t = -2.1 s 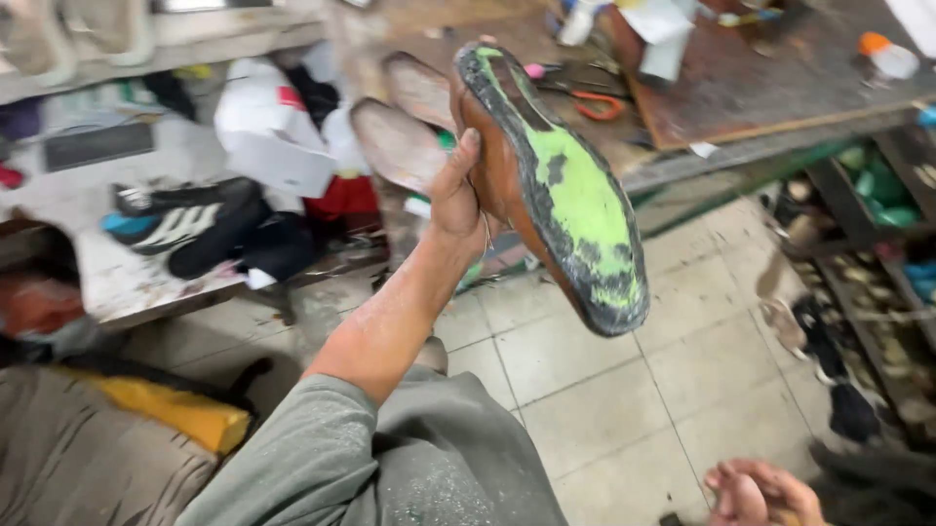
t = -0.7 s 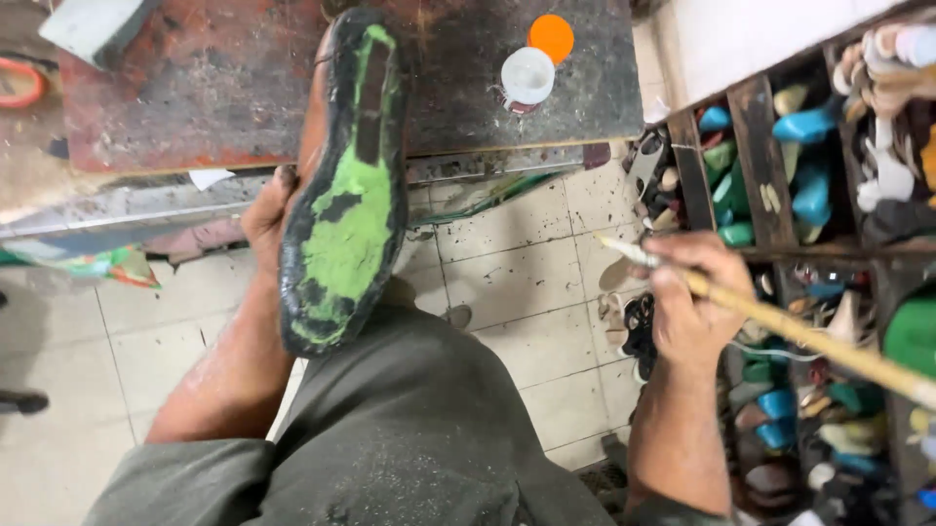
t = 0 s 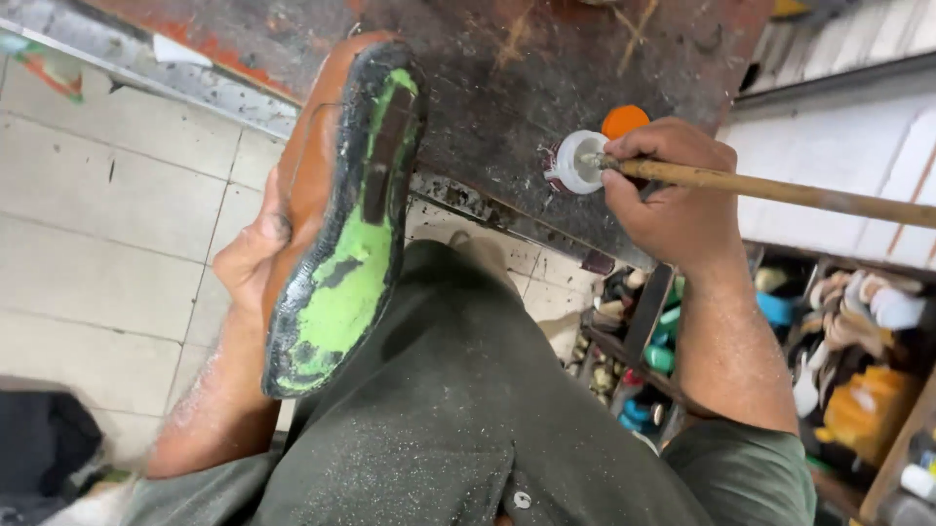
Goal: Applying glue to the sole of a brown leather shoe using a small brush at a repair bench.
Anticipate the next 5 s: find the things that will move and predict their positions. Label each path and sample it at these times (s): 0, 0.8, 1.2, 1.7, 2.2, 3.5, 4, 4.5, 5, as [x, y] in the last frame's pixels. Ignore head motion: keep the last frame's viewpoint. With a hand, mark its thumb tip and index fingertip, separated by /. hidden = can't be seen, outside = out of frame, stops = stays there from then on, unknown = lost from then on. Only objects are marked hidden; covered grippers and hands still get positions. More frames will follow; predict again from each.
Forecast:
brown leather shoe with green and black sole: [344, 216] [472, 340] [472, 399] [412, 483] outside [481, 479] [484, 480] [476, 474] [474, 476]
long wooden-handled glue brush: [782, 191] [769, 116] [777, 297] [701, 421] outside [791, 436] [762, 507] outside [760, 428]
left hand: [287, 227]/[315, 159] [452, 361]/[404, 319] [464, 443]/[394, 368] outside/[326, 460] outside/[309, 493] outside/[401, 456] outside/[404, 455] [475, 519]/[406, 455] [470, 525]/[397, 455]
right hand: [607, 167]/[617, 158] [700, 120]/[695, 124] [637, 306]/[662, 288] [526, 413]/[561, 394] outside [601, 427]/[652, 441] [604, 505]/[626, 489] [593, 519]/[603, 518] [586, 420]/[629, 419]

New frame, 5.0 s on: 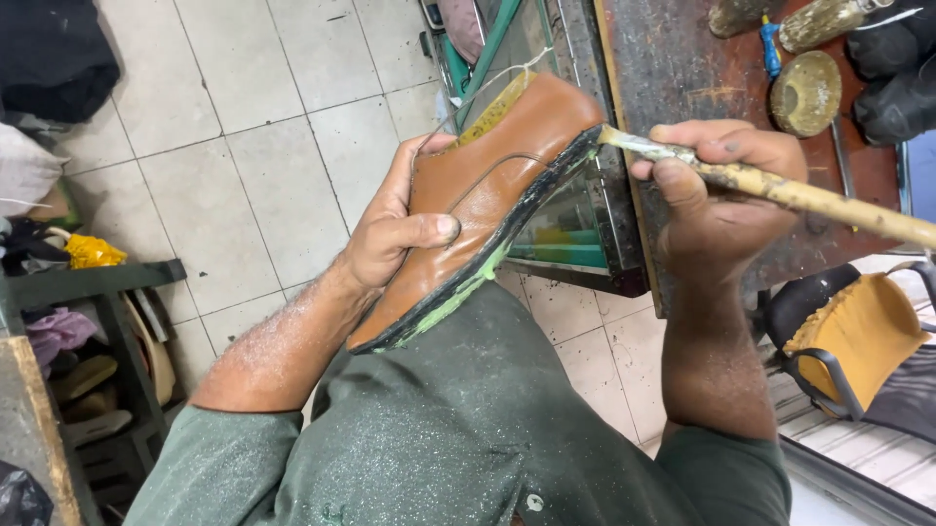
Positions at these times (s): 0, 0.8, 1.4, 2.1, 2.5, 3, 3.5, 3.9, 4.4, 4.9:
brown leather shoe with green and black sole: [483, 207] [487, 203] [455, 201] [510, 220] [554, 221] [599, 178] [642, 197] [673, 207] [731, 221] [729, 221]
long wooden-handled glue brush: [819, 202] [767, 242] [887, 263] [892, 156] outside outside [919, 230] [901, 243] outside outside
left hand: [451, 220]/[450, 141] [461, 218]/[454, 138] [426, 202]/[428, 137] [494, 211]/[490, 154] [539, 200]/[530, 153] [577, 158]/[558, 114] [612, 182]/[609, 156] [662, 210]/[635, 164] [709, 244]/[685, 168] [707, 240]/[679, 167]
right hand: [672, 149]/[715, 153] [616, 221]/[648, 202] [755, 213]/[773, 235] [832, 172]/[823, 176] [819, 181]/[825, 183] [830, 155]/[851, 149] [874, 183]/[869, 182] [779, 227]/[814, 216] [838, 241]/[872, 241] [806, 292]/[839, 294]

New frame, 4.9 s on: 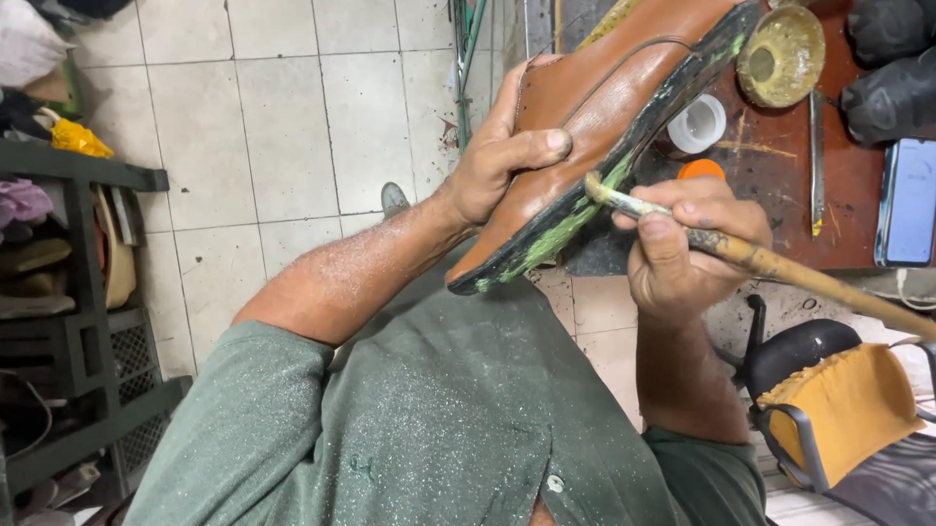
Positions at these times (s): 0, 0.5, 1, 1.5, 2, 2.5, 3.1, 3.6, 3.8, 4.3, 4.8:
brown leather shoe with green and black sole: [603, 129] [589, 123] [590, 132] [581, 159] [573, 163] [567, 159] [576, 140] [573, 139] [578, 140] [544, 136] [544, 120]
long wooden-handled glue brush: [797, 278] [716, 367] [802, 277] outside outside [879, 201] [745, 270] [768, 239] [775, 246] outside [930, 92]
left hand: [564, 137]/[563, 59] [564, 136]/[552, 60] [559, 142]/[547, 62] [550, 166]/[554, 79] [540, 173]/[549, 86] [538, 171]/[543, 87] [546, 149]/[536, 73] [544, 137]/[532, 68] [541, 137]/[539, 74] [514, 100]/[521, 77] [509, 99]/[533, 58]
right hand: [655, 212]/[688, 214] [556, 292]/[572, 307] [657, 198]/[696, 205] [805, 97]/[848, 106] [798, 124]/[853, 120] [708, 171]/[754, 155] [605, 250]/[641, 239] [643, 200]/[678, 209] [623, 222]/[661, 219] [783, 126]/[788, 120] [750, 105]/[763, 98]

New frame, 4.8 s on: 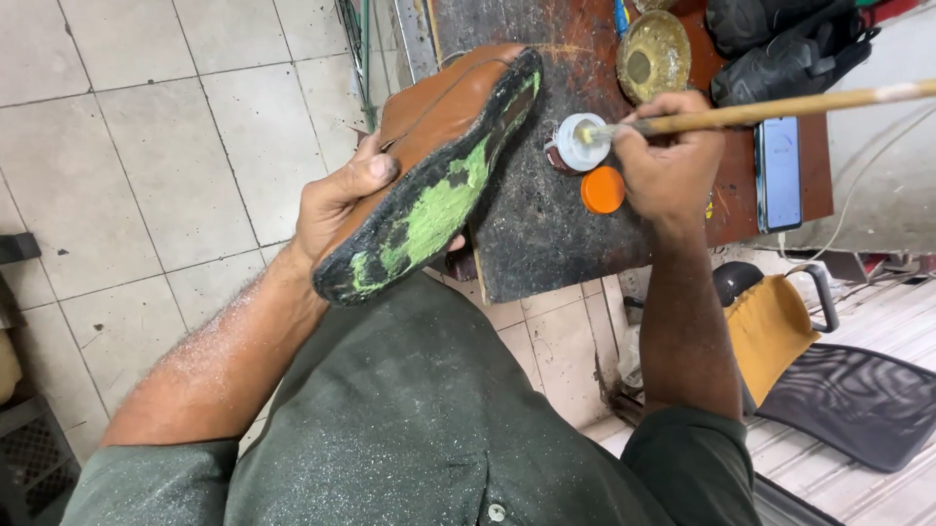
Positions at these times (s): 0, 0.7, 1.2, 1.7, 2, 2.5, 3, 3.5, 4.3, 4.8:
brown leather shoe with green and black sole: [431, 172] [380, 142] [203, 146] [75, 183] [64, 185] [58, 181] [67, 191] [64, 196] [54, 238] [56, 234]
long wooden-handled glue brush: [768, 108] [692, 231] [409, 269] [241, 336] [162, 432] [209, 508] [165, 383] [260, 241] [371, 175] [278, 258]
left hand: [387, 166]/[410, 106] [335, 168]/[316, 92] [158, 170]/[169, 87] [27, 206]/[33, 112] [11, 208]/[40, 128] [2, 200]/[56, 140] [8, 210]/[2, 127] [16, 250]/outside outside outside
right hand: [625, 126]/[635, 120] [625, 231]/[643, 213] [277, 227]/[305, 222] [130, 295]/[168, 276] [74, 378]/[107, 362] [116, 418]/[116, 421] [72, 334]/[104, 330] [115, 221]/[166, 205] [220, 156]/[238, 150] [173, 264]/[187, 249]

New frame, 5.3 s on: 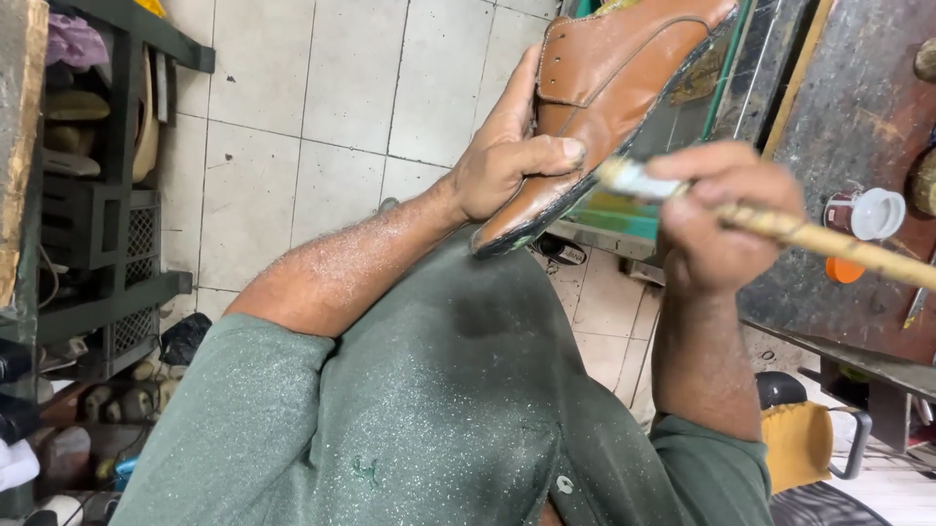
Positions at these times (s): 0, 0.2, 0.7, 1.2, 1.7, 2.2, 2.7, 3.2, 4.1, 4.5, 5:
brown leather shoe with green and black sole: [600, 110] [595, 99] [562, 106] [535, 109] [535, 103] [530, 94] [535, 93] [559, 131] [564, 152] [561, 154] [580, 142]
long wooden-handled glue brush: [812, 237] [752, 311] [722, 333] [720, 333] [721, 260] [715, 280] [755, 236] [878, 141] [853, 251] [748, 272] [705, 351]
left hand: [572, 138]/[541, 38] [580, 124]/[561, 31] [569, 99]/[542, 56] [539, 72]/[535, 97] [531, 63]/[538, 83] [526, 68]/[526, 81] [532, 91]/[513, 61] [516, 154]/[534, 52] [502, 160]/[544, 70] [504, 167]/[531, 81] [538, 148]/[552, 76]
right hand: [660, 217]/[676, 216] [608, 250]/[620, 249] [574, 252]/[585, 264] [555, 245]/[567, 256] [570, 200]/[603, 204] [581, 207]/[596, 216] [595, 181]/[609, 201] [727, 63]/[755, 73] [726, 156]/[733, 168] [615, 224]/[633, 222] [548, 269]/[548, 265]

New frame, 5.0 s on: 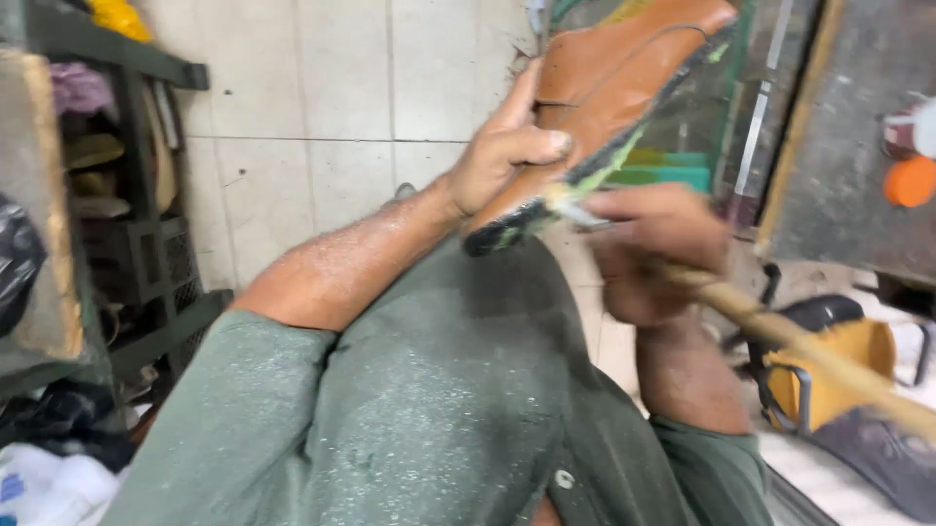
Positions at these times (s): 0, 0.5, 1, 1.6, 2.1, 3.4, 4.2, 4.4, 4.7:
brown leather shoe with green and black sole: [603, 114] [786, 97] outside outside outside [506, 62] [611, 100] [630, 95] [625, 75]
long wooden-handled glue brush: [775, 330] outside outside outside outside [790, 89] outside outside outside
left hand: [560, 131]/[561, 44] [798, 32]/outside outside [865, 73]/outside outside [506, 115]/outside [578, 223]/[615, 20] [591, 195]/[642, 18] [600, 142]/[650, 2]
right hand: [593, 264]/[592, 259] outside outside outside outside [595, 82]/[642, 56] [695, 163]/[728, 165] [723, 177]/[773, 151] [769, 139]/[832, 106]

